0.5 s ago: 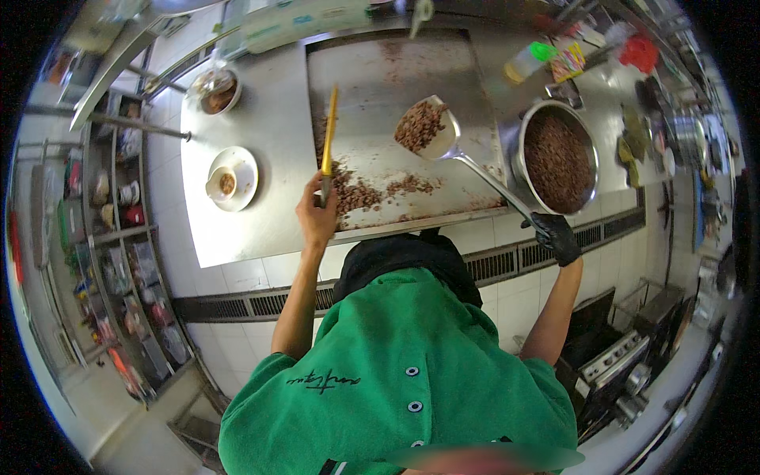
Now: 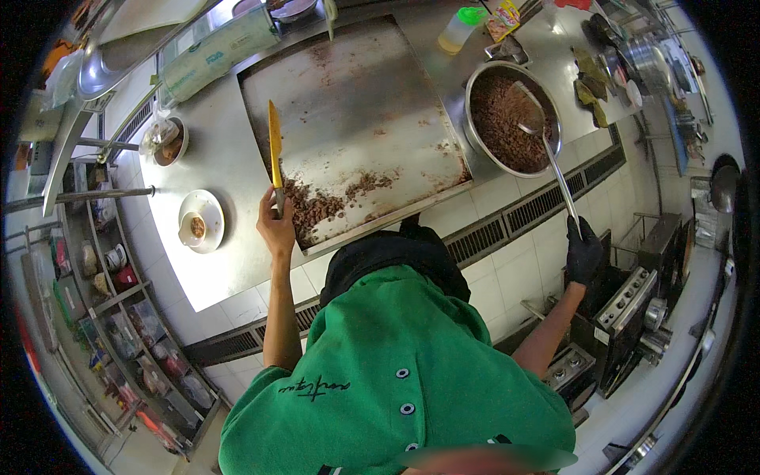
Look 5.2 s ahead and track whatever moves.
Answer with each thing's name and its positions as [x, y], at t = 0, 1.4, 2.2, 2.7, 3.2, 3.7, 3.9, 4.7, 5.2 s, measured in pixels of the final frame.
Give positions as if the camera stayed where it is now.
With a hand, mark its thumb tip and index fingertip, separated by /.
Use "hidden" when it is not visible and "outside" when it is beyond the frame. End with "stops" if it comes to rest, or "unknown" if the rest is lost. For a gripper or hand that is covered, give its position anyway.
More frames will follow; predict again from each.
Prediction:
long metal spatula: [549, 148] [307, 169] [316, 114] [355, 172] [457, 125] [472, 166] [472, 173] [460, 171] [464, 160]
yellow-bladed knife: [275, 160] [248, 200] [257, 186] [256, 205] [270, 184] [266, 196] [267, 194] [267, 198] [287, 216]
left hand: [286, 200]/[271, 184] [268, 238]/[249, 225] [273, 225]/[255, 212] [275, 240]/[258, 227] [280, 224]/[265, 208] [279, 234]/[264, 218] [279, 232]/[264, 216] [277, 235]/[264, 219] [291, 252]/[281, 236]
right hand: [573, 221]/[578, 221] [382, 204]/[358, 188] [380, 147]/[366, 126] [428, 194]/[409, 175] [529, 150]/[531, 135] [522, 185]/[530, 177] [521, 189]/[530, 183] [533, 180]/[538, 182] [544, 150]/[531, 148]

